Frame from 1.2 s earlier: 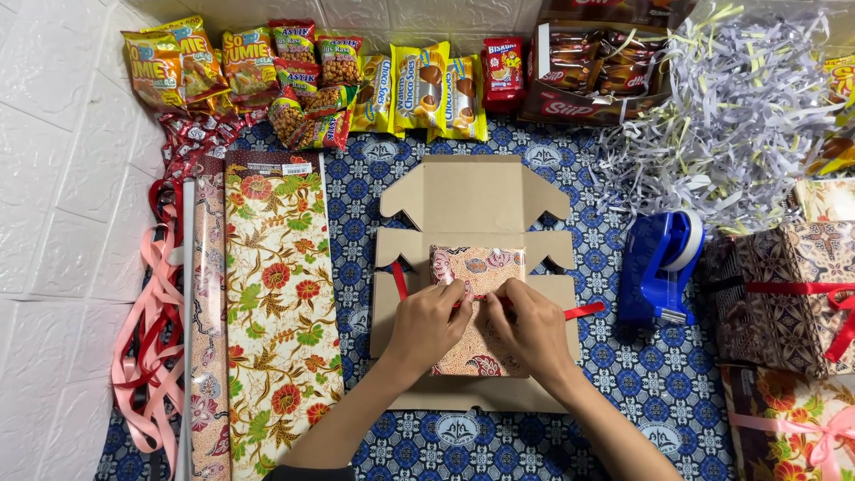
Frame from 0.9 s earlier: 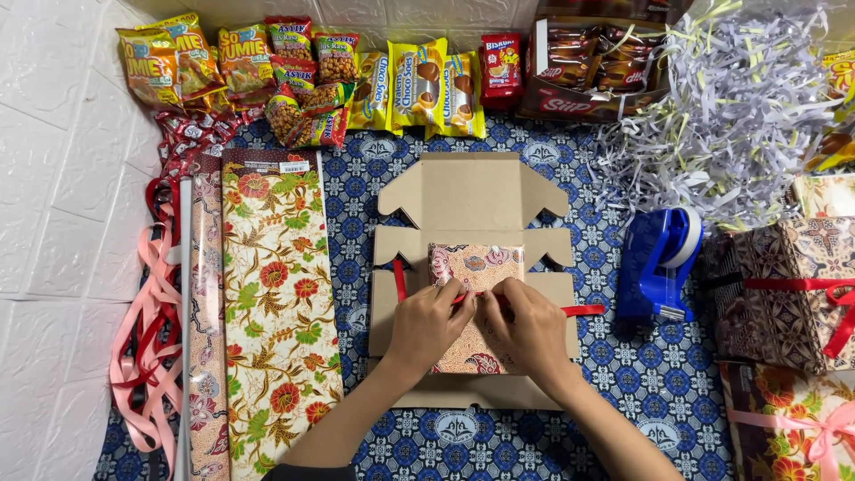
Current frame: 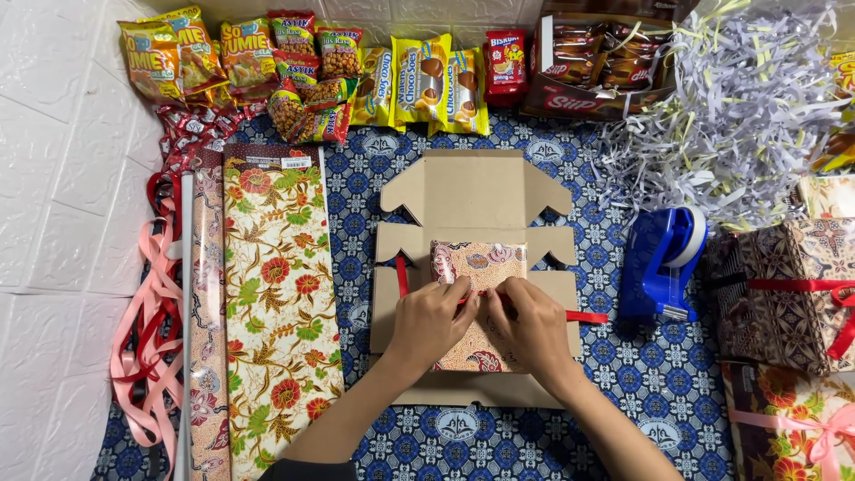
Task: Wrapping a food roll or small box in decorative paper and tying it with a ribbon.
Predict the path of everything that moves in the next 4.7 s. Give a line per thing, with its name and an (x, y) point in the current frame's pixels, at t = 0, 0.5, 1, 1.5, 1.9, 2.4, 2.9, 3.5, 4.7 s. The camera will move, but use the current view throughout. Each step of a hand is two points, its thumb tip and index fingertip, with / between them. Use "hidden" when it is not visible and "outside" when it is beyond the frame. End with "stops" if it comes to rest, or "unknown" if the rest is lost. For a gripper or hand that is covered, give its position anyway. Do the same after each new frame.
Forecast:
left hand: (477, 294)/(464, 301) (476, 296)/(464, 297) (475, 295)/(462, 300) (472, 293)/(462, 295) (473, 295)/(464, 295) (473, 295)/(461, 298) (466, 301)/(457, 300) (457, 268)/(461, 298) (469, 287)/(483, 286)
right hand: (490, 294)/(498, 301) (488, 294)/(497, 301) (492, 292)/(501, 302) (506, 296)/(502, 310) (503, 293)/(509, 315) (477, 308)/(474, 306) (476, 307)/(474, 307) (482, 296)/(478, 304) (493, 301)/(474, 301)

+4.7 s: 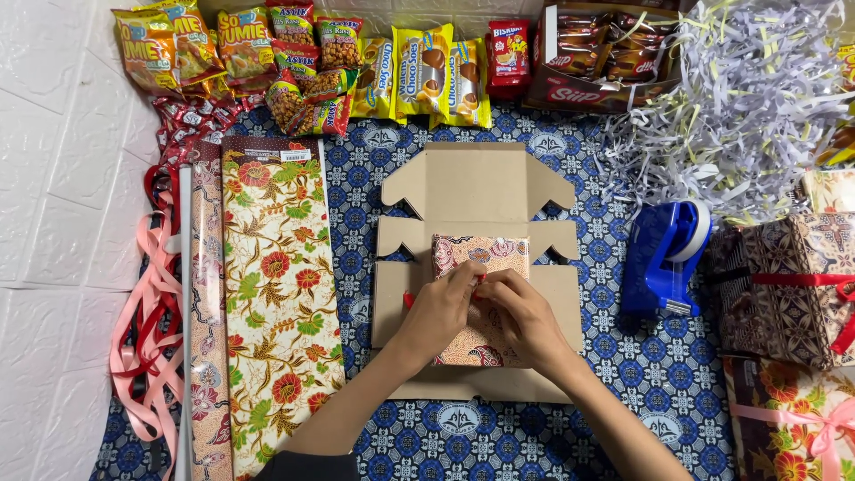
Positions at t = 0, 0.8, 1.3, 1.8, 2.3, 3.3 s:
right hand: (496, 295)/(477, 296) (490, 293)/(484, 265) (495, 296)/(490, 287) stops

